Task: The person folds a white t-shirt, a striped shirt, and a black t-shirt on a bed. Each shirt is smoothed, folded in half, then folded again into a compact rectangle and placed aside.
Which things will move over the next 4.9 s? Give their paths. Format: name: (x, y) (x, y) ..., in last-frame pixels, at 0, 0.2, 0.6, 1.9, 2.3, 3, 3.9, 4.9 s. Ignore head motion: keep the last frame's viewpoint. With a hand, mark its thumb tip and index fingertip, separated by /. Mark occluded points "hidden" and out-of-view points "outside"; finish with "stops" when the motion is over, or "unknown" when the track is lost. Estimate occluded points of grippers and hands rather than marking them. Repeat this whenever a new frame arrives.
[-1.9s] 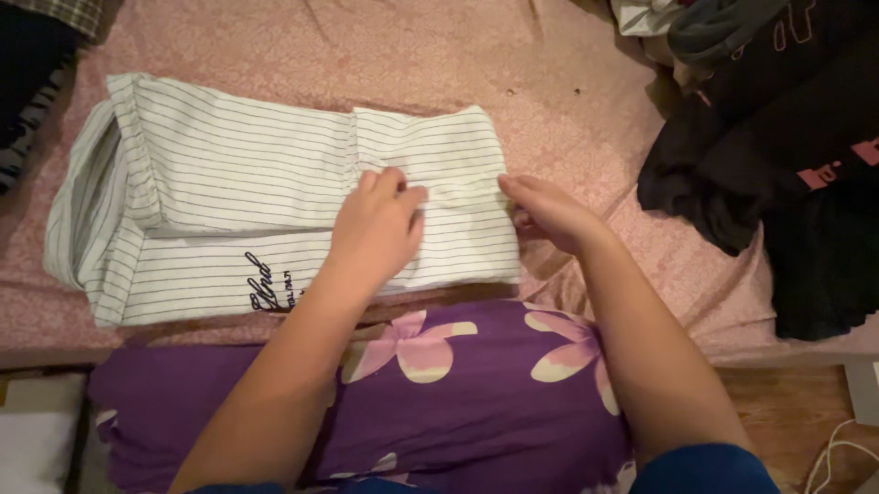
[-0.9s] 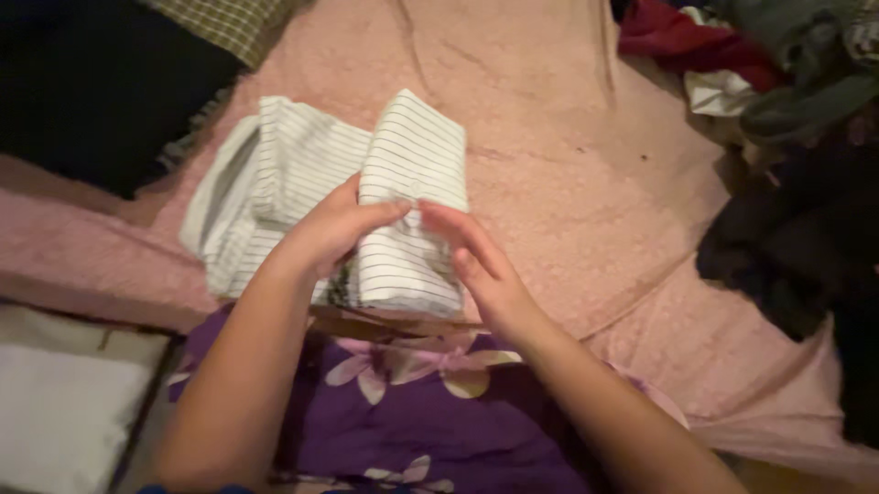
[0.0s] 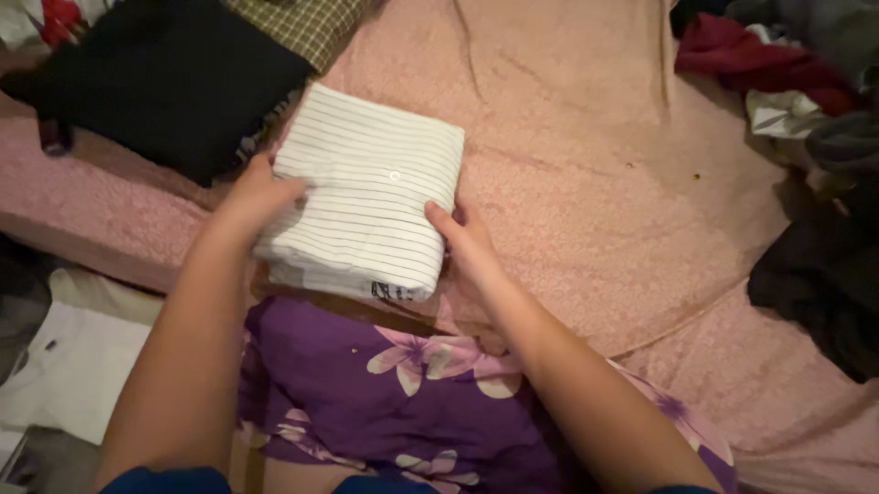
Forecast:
white pinstriped collared shirt: (364, 192) (412, 170) (475, 215) (478, 221) (477, 221) (480, 218) (461, 211) outside
left hand: (305, 187)/(289, 161) (339, 186)/(356, 138) (368, 144)/(387, 154) (388, 148)/(396, 147) (389, 153)/(398, 152) (394, 150)/(398, 147) (401, 204)/(388, 201) outside
right hand: (430, 207)/(437, 197) (470, 209)/(484, 149) (486, 312)/(476, 259) (408, 318)/(399, 298) (410, 315)/(403, 301) (402, 323)/(397, 309) (521, 212)/(530, 202) (426, 202)/(438, 160)

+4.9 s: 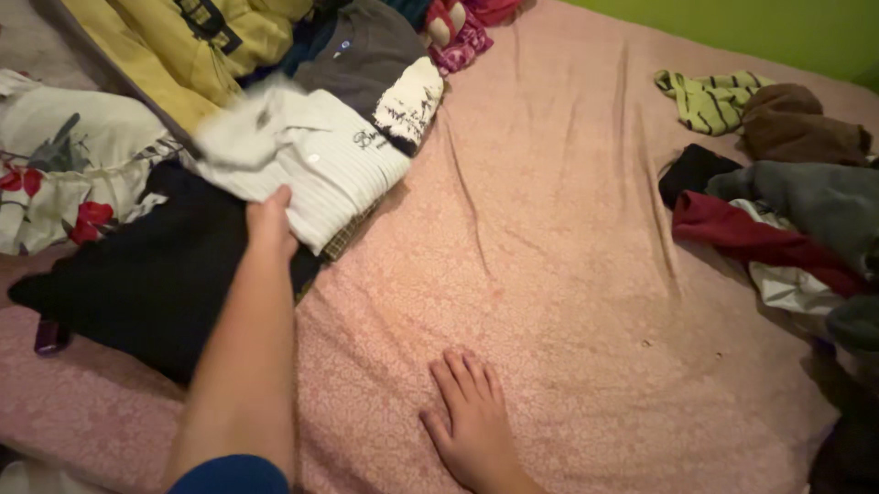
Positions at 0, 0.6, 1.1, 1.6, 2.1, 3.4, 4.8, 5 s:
white pinstriped collared shirt: (309, 158) (280, 159) stops
black t-shirt with pink print: (849, 446) (849, 446) (849, 446) outside outside (469, 484) (521, 470) outside
left hand: (287, 169)/(273, 150) (358, 243)/(314, 217) (592, 485)/(594, 426) (635, 466)/(634, 414) (582, 450)/(605, 434) (437, 388)/(441, 356) (433, 423)/(450, 386) (441, 468)/(466, 448)
right hand: (424, 411)/(437, 361) (427, 399)/(438, 352) outside/(693, 475) outside outside (752, 312)/(765, 296) (736, 405)/(738, 398) outside/(651, 467)

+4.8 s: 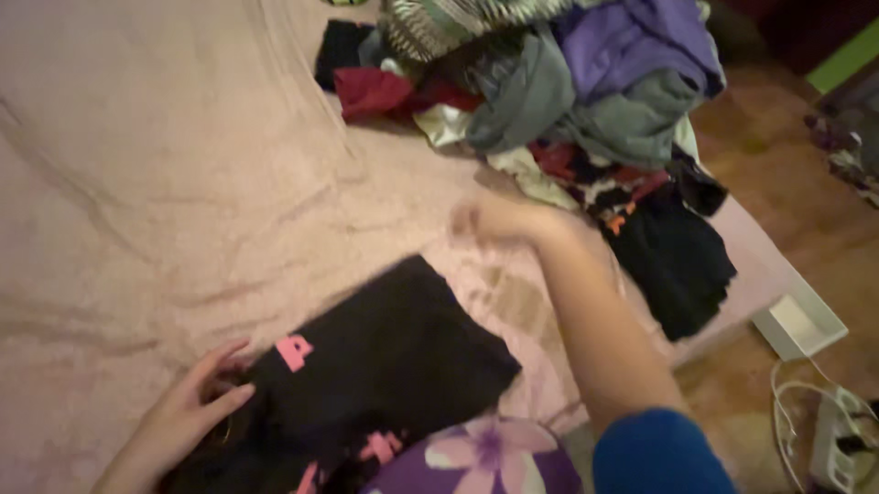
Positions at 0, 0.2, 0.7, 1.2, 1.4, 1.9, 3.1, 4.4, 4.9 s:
black t-shirt with pink print: (350, 377) (325, 437) outside (134, 391) (234, 346) (527, 200) (249, 291) (121, 255) outside
left hand: (246, 393)/(251, 353) (264, 423)/(282, 392) (195, 286)/(221, 280) outside outside unknown
right hand: (463, 233)/(466, 227) (439, 341)/(426, 309) (263, 357)/(242, 333) (414, 189)/(399, 167) outside outside (441, 242)/(465, 208) outside outside

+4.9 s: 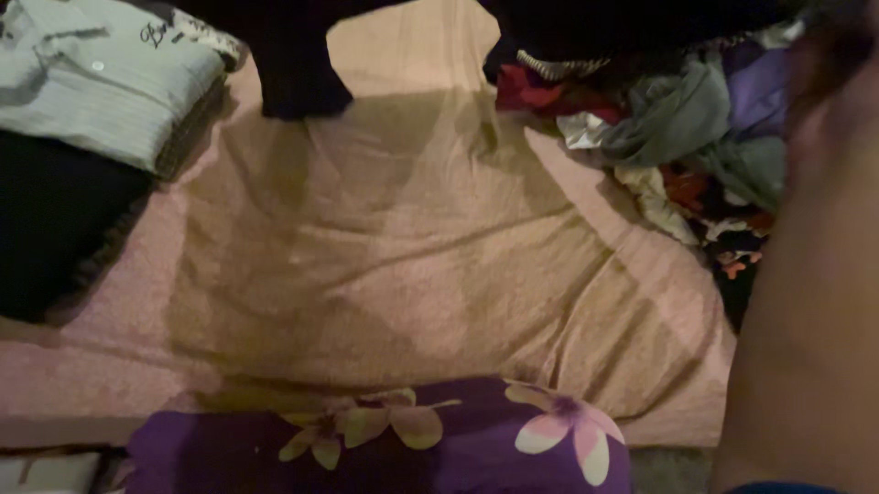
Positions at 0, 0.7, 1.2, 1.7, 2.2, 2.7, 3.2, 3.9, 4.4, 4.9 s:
black t-shirt with pink print: (309, 34) (385, 262) (390, 249) (383, 248) (376, 273) (368, 279) (375, 279) (371, 267) stops
left hand: (126, 119)/(145, 108) (243, 376)/(197, 327) (206, 358)/(195, 355) (211, 354)/(188, 335) (212, 420)/(178, 395) (194, 415)/(157, 394) (266, 338)/(248, 306) (210, 417)/(179, 417) (213, 437)/(183, 431) (169, 438)/(156, 433)
right hand: (800, 65)/(817, 38) (419, 378)/(407, 332) (369, 316)/(363, 328) (363, 329)/(373, 335) (397, 384)/(396, 375) (606, 346)/(598, 331) (620, 330)/(615, 323) (584, 273)/(589, 272) (594, 271)/(597, 275) (605, 278)/(603, 284)

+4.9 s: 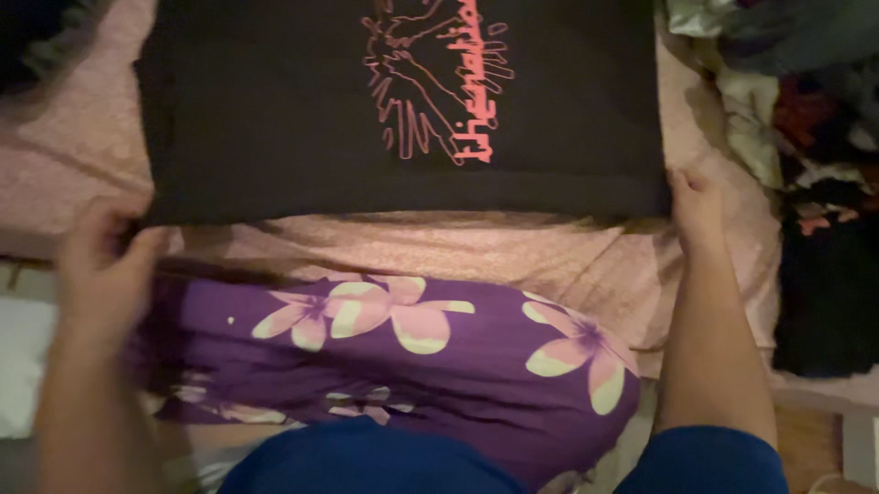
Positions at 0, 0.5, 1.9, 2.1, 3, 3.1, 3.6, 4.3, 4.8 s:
black t-shirt with pink print: (405, 82) (402, 105) (406, 108) (408, 105) (388, 110) (384, 107) (421, 133) (407, 114) (379, 114)
left hand: (166, 231)/(151, 222) (198, 273)/(209, 257) (214, 214)/(220, 225) (199, 224)/(193, 220) (235, 259)/(270, 202) (223, 251)/(257, 199) (188, 246)/(208, 225) (155, 122)/(163, 133) (94, 137)/(75, 142)
right hand: (674, 172)/(666, 180) (660, 185)/(667, 190) (374, 197)/(378, 194) (363, 193)/(377, 179) (577, 231)/(587, 180) (599, 226)/(604, 181) (678, 242)/(665, 236) (655, 128)/(647, 130) (654, 120)/(658, 137)

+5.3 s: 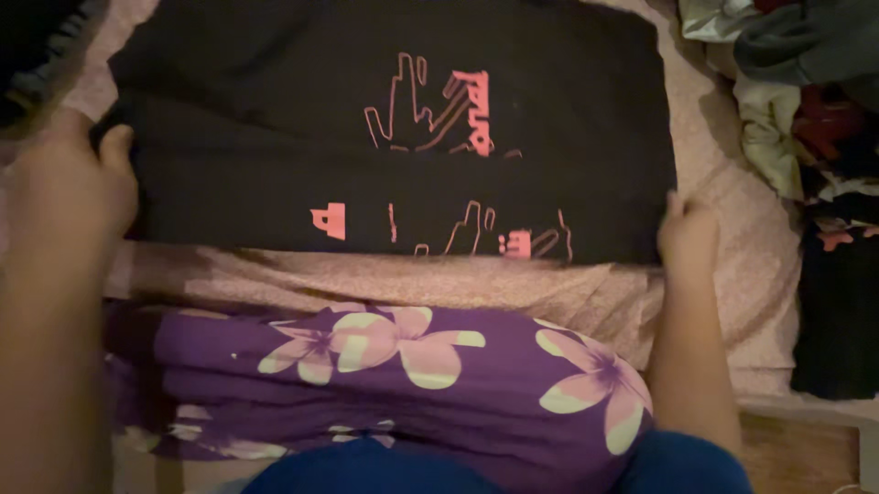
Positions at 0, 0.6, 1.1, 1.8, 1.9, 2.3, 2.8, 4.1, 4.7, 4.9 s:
black t-shirt with pink print: (398, 130) (412, 172) (406, 154) (413, 160) (415, 159) (423, 160) (420, 164) (427, 137) (398, 132) (399, 122)
left hand: (123, 133)/(87, 138) (152, 93)/(126, 93) (152, 106)/(146, 92) unknown
right hand: (673, 191)/(678, 213) (682, 222)/(688, 243) (667, 190)/(704, 181) (659, 260)/(699, 243) (677, 255)/(711, 239) (651, 213)/(664, 227) (688, 281)/(676, 277) (656, 215)/(671, 234) outside outside

